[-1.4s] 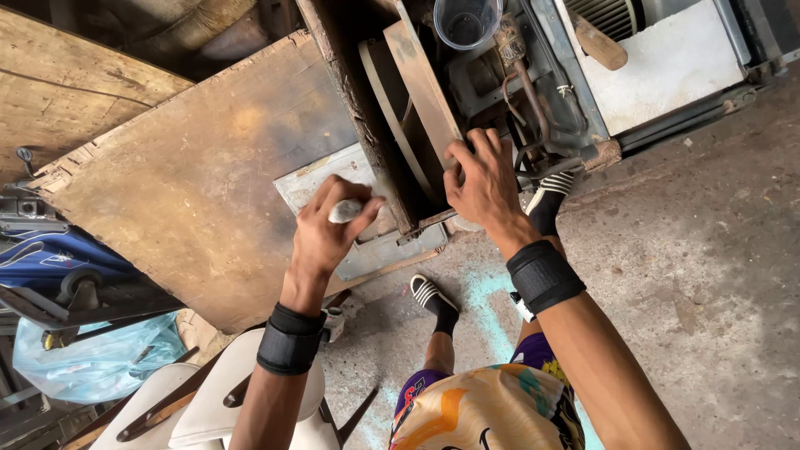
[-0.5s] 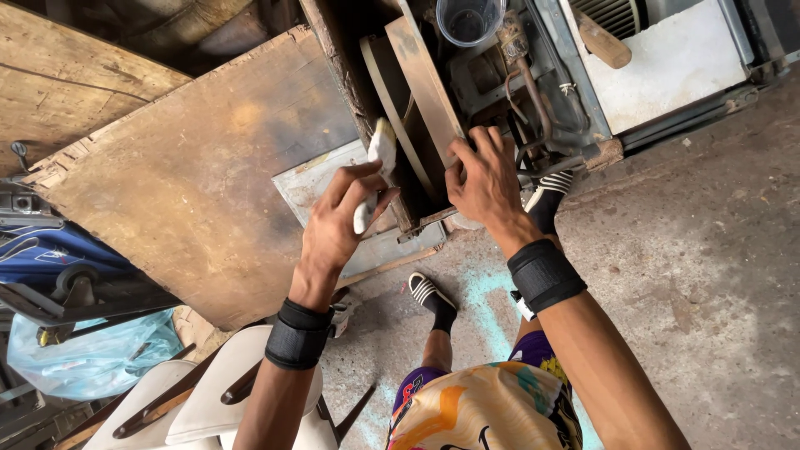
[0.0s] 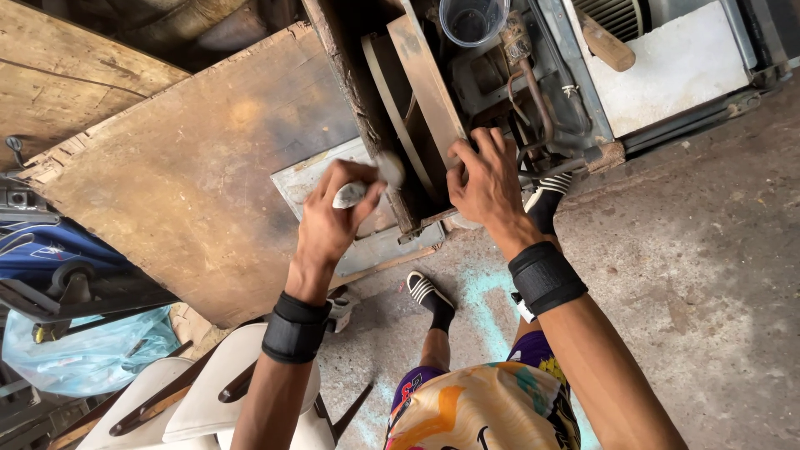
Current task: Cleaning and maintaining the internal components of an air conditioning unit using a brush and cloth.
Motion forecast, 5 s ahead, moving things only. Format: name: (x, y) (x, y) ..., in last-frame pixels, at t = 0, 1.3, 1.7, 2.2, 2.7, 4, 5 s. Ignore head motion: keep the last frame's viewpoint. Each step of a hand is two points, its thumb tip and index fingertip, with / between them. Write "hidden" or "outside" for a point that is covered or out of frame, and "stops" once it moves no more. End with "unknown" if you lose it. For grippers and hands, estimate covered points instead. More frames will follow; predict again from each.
white-handled paint brush: (368, 184) (314, 76) outside outside outside outside outside
left hand: (384, 189)/(368, 179) (321, 56)/(316, 63) outside outside outside outside outside
right hand: (459, 169)/(456, 157) (461, 169)/(452, 157) (460, 172)/(452, 160) (460, 174)/(453, 161) (465, 181)/(461, 165) stops

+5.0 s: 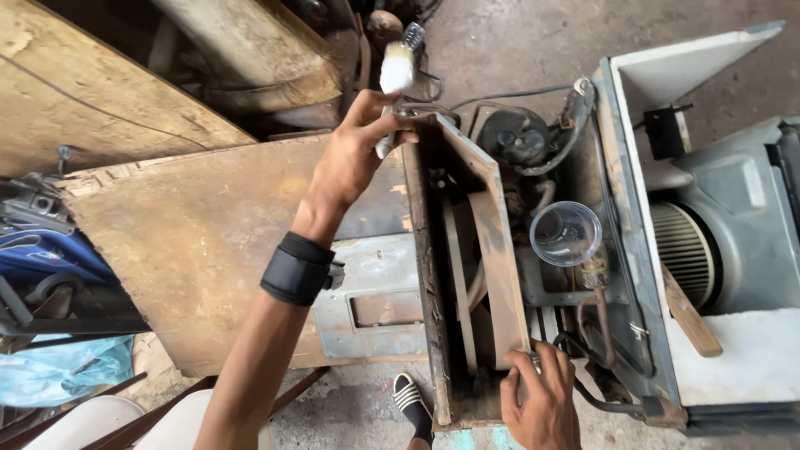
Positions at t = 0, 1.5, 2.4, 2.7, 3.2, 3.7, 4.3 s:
white-handled paint brush: (394, 95) (400, 130) (395, 155) (395, 128) (403, 168) (410, 184) (388, 166)
left hand: (414, 136)/(413, 123) (424, 150)/(411, 132) (411, 144)/(400, 146) (414, 146)/(398, 130) (429, 189)/(420, 166) (430, 197)/(424, 177) (398, 163)/(397, 159)
right hand: (515, 374)/(511, 357) (516, 374)/(512, 360) (520, 375)/(514, 360) (515, 372)/(515, 356) (473, 312)/(485, 266) (449, 274)/(468, 236) (429, 323)/(434, 271)

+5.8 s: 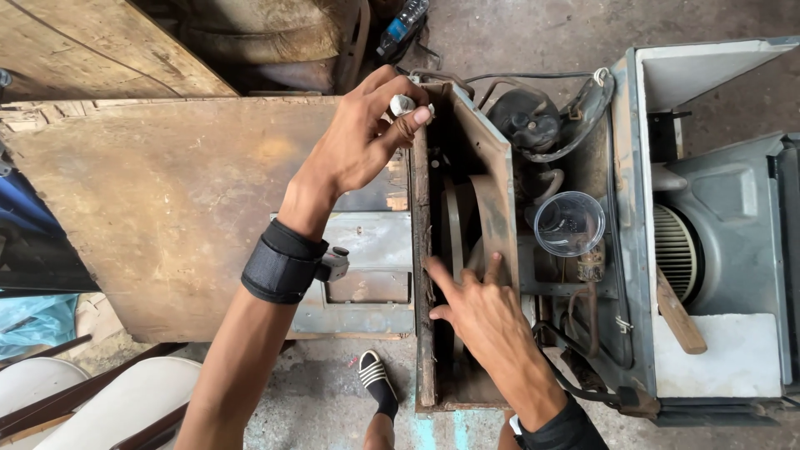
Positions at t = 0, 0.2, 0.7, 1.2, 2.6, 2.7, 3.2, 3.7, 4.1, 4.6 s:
white-handled paint brush: (410, 109) (405, 104) (411, 142) (397, 119) (399, 95) (400, 98) (412, 87) (416, 136) (408, 164) (393, 113)
left hand: (431, 114)/(424, 108) (424, 104)/(421, 101) (428, 132)/(418, 138) (417, 117)/(411, 113) (420, 102)/(411, 94) (417, 109)/(409, 96) (429, 112)/(424, 97) (437, 145)/(428, 130) (421, 145)/(410, 162) (415, 120)/(402, 125)
right hand: (431, 314)/(431, 252) (430, 315)/(444, 266) (431, 311)/(453, 282) (428, 316)/(426, 243) stops

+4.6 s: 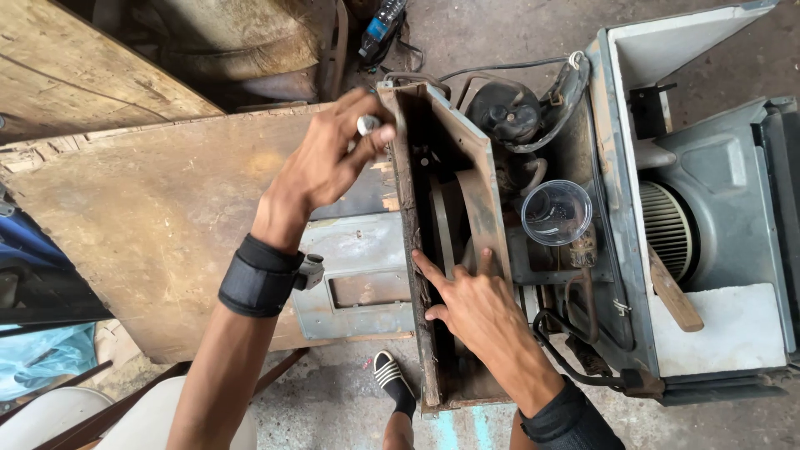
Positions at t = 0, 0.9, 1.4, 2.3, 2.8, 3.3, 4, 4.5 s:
white-handled paint brush: (371, 126) (385, 101) (377, 103) (366, 97) (384, 103) (361, 102) (394, 90) (396, 96)
left hand: (393, 131)/(383, 137) (401, 120)/(389, 112) (391, 119)/(382, 116) (383, 102)/(369, 106) (402, 123)/(389, 113) (374, 112)/(363, 109) (410, 105)/(397, 98) (412, 117)/(400, 106)

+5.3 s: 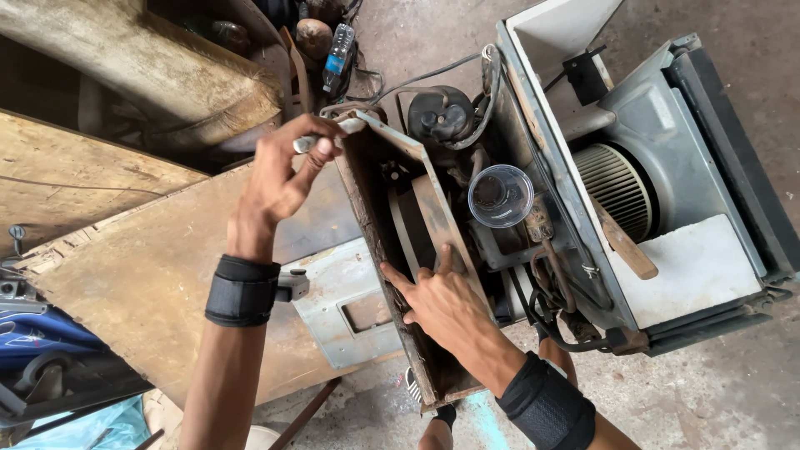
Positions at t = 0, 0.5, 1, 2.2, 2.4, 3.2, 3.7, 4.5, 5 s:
white-handled paint brush: (328, 135) (321, 133) (341, 143) (342, 150) (338, 147) (391, 183) (409, 207) (398, 154) (389, 172)
left hand: (328, 141)/(337, 139) (317, 136)/(334, 136) (346, 139)/(347, 144) (348, 153)/(348, 142) (344, 151)/(340, 143) (389, 191)/(386, 181) (415, 220)/(420, 205) (399, 165)/(400, 151) (380, 180)/(389, 167)
right hand: (410, 315)/(389, 262) (414, 319)/(392, 266) (411, 319)/(392, 265) (413, 323)/(390, 266) (412, 325)/(391, 267) (415, 321)/(393, 263) (445, 327)/(442, 279) (467, 333)/(461, 287) (464, 335)/(462, 291)

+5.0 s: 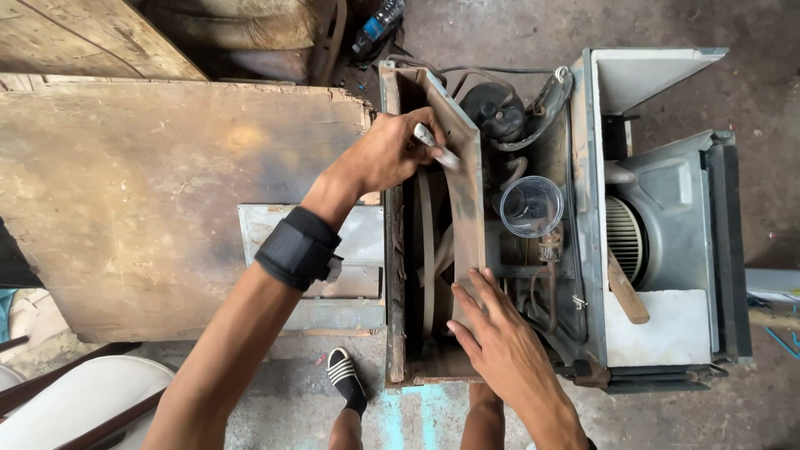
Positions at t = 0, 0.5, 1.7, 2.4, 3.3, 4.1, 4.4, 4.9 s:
white-handled paint brush: (436, 148) (440, 179) (494, 174) (437, 161) (455, 162) (458, 169) (466, 176) (483, 251)
left hand: (424, 152)/(438, 143) (437, 186)/(437, 177) (406, 331)/(395, 271) (432, 410)/(416, 307) (437, 410)/(423, 310) (428, 414)/(416, 311) (425, 412)/(415, 306) (441, 415)/(426, 313)
right hand: (451, 327)/(458, 285) (455, 327)/(463, 293) (485, 195)/(489, 168) (442, 174)/(437, 156) (440, 166)/(467, 152) (447, 174)/(462, 172) (457, 179)/(472, 178) (475, 249)/(493, 248)

